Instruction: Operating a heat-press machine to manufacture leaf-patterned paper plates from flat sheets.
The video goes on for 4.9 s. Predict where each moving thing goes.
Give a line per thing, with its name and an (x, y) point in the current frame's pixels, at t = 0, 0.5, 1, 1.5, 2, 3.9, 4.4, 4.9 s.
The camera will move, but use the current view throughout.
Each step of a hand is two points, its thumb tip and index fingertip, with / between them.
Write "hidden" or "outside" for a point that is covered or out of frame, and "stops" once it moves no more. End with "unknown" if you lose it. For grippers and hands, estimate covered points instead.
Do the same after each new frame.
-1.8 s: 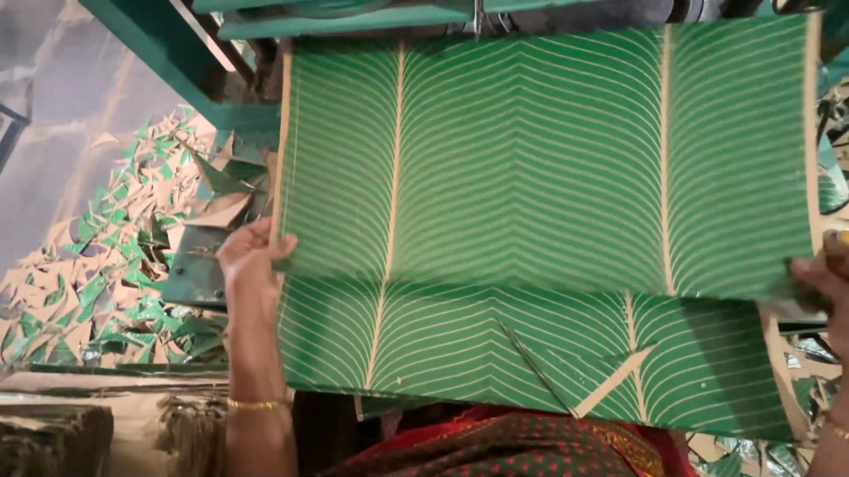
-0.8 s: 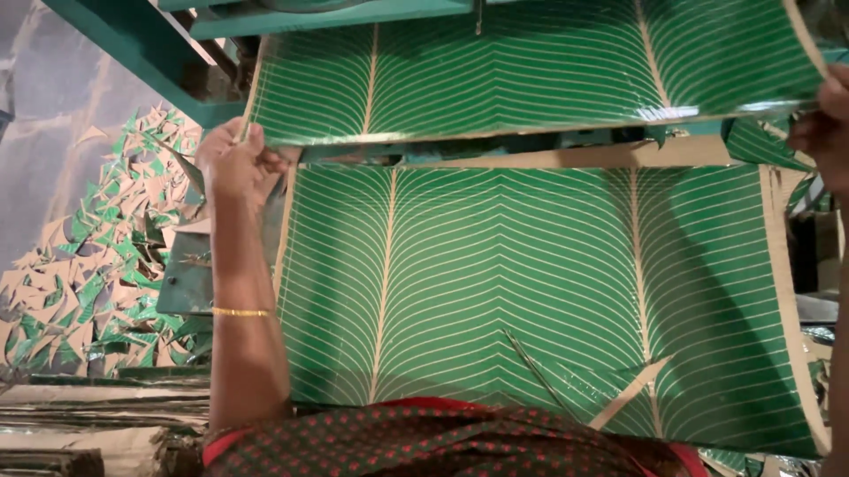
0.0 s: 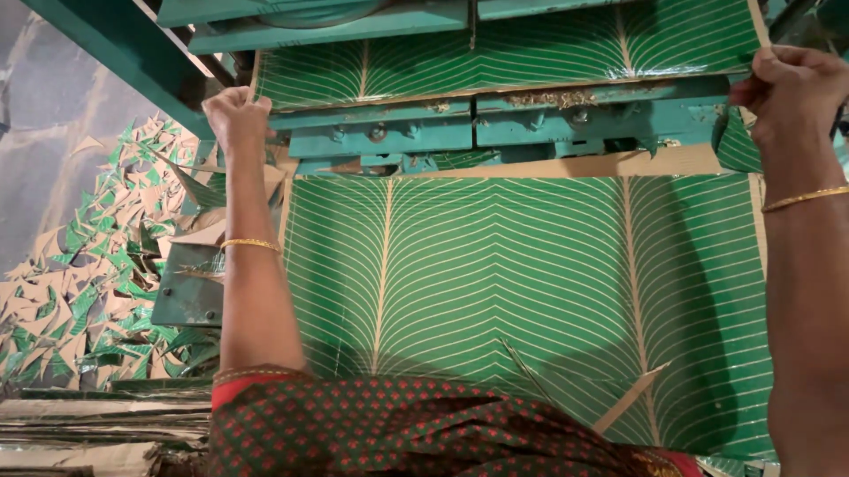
green leaf-patterned sheet: (497, 53) (493, 52) (494, 48) (475, 45) (475, 45) hidden hidden hidden
green leaf-patterned sheet: (504, 289) (504, 289) (504, 289) (504, 289) (504, 289) (526, 288) (528, 296) (560, 206)
left hand: (264, 94)/(263, 92) (263, 91)/(263, 80) (252, 84)/(222, 67) (328, 268)/(312, 231) (366, 294)/(332, 254) (291, 274)/(268, 266) (271, 271)/(264, 255) (303, 201)/(258, 160)
right hand: (764, 57)/(762, 56) (766, 51)/(755, 49) (778, 51)/(761, 64) outside (808, 287)/outside unknown

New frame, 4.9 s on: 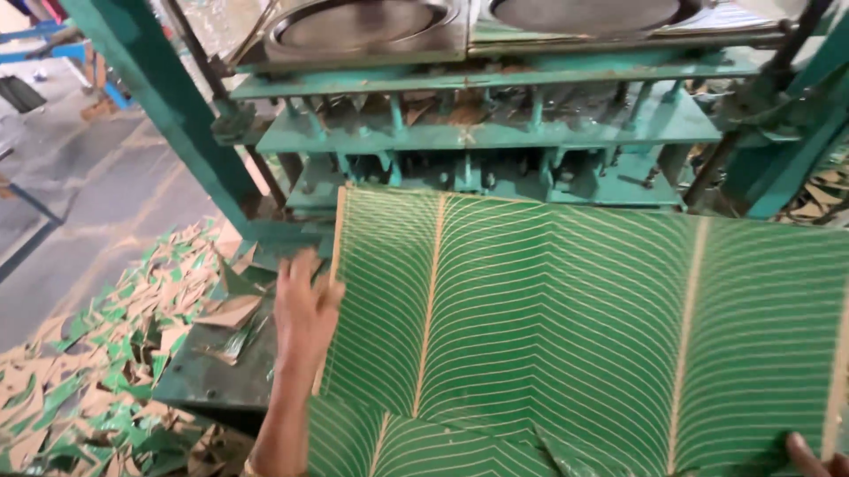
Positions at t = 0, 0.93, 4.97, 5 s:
green leaf-patterned sheet: (550, 331) (495, 340) (515, 304) (516, 298)
left hand: (342, 288)/(318, 255) (582, 44)/(567, 14) (298, 365)/(288, 355) (293, 361)/(282, 354)
right hand: (795, 435)/(817, 426) (724, 450)/(732, 446) unknown

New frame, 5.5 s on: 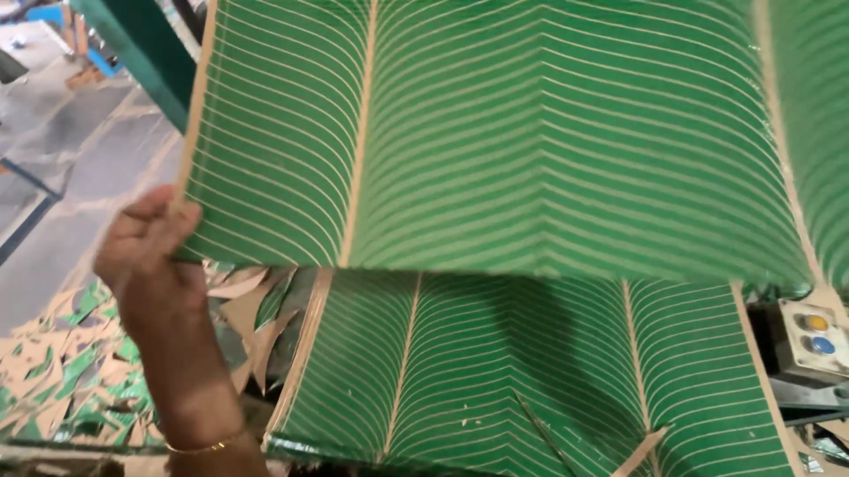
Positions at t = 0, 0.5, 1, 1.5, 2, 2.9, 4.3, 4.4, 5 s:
green leaf-patterned sheet: (537, 119) outside outside outside hidden hidden hidden hidden hidden
left hand: (185, 212)/(166, 193) (181, 18)/(181, 25) (207, 2)/(206, 11) (207, 1)/(196, 13) (293, 100)/(283, 89) (460, 273)/(436, 245) (457, 277)/(427, 252) (456, 275)/(428, 249) (403, 180)/(378, 148)

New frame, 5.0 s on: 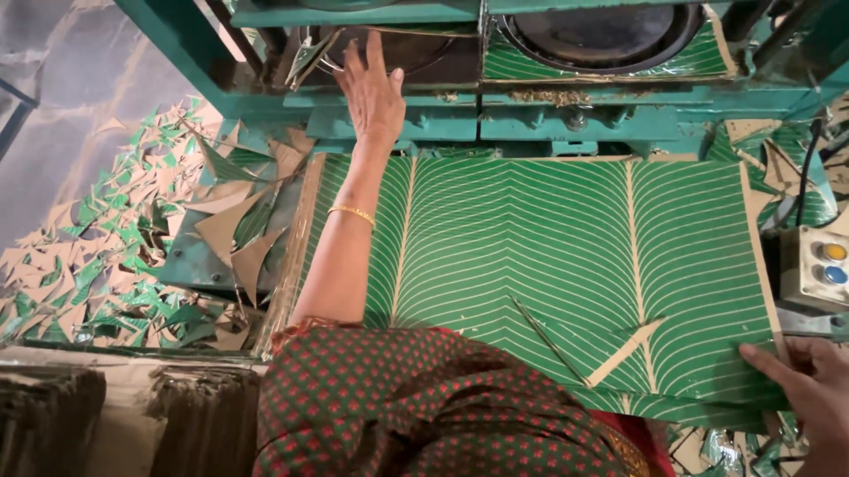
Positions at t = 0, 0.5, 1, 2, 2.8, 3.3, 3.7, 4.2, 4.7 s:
green leaf-patterned sheet: (517, 272) (516, 268) (513, 267) hidden (545, 246) (533, 245) (544, 163) (521, 188) (508, 87)
left hand: (400, 68)/(371, 25) (499, 137)/(501, 93) (580, 79)/(579, 74) (99, 159)/(65, 161) (306, 235)/(290, 230) (309, 234)/(300, 217) (292, 208)/(279, 201) (279, 254)/(276, 238) (263, 134)/(271, 121)
right hand: (747, 351)/(761, 355) (767, 348)/(775, 352) (753, 357)/(769, 359) unknown

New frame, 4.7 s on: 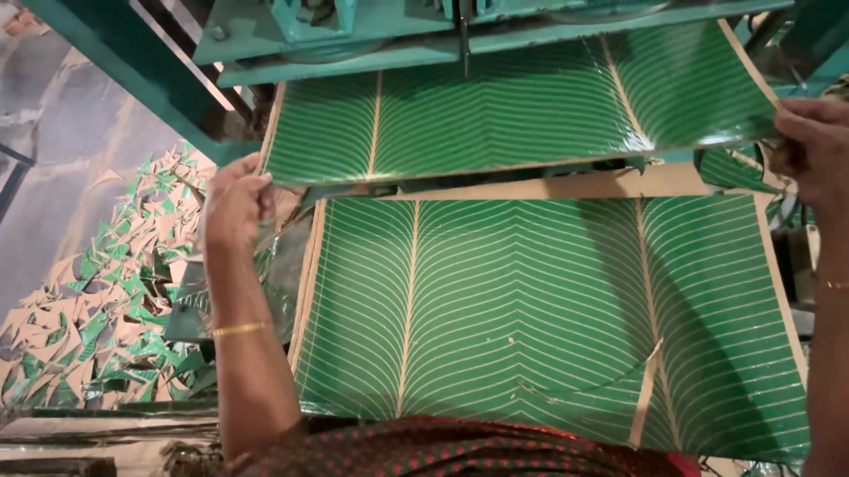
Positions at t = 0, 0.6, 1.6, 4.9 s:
green leaf-patterned sheet: (497, 106) (486, 72) (496, 63) hidden
green leaf-patterned sheet: (524, 311) (524, 311) (524, 311) (557, 225)
left hand: (261, 172)/(268, 159) (269, 115)/(272, 114) (292, 147)/(265, 132) (324, 283)/(307, 262)
right hand: (782, 116)/(774, 114) (732, 64)/(730, 68) (774, 108)/(805, 85) unknown

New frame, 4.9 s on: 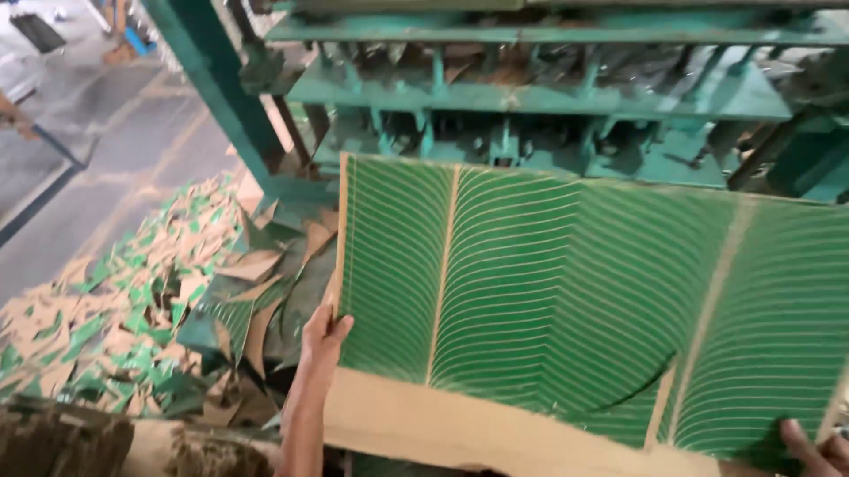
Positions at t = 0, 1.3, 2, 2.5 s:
green leaf-patterned sheet: (570, 305) (535, 322) (548, 308) hidden
left hand: (350, 317)/(339, 295) (815, 29)/(813, 27) (170, 180)/(167, 179) (296, 17)/outside

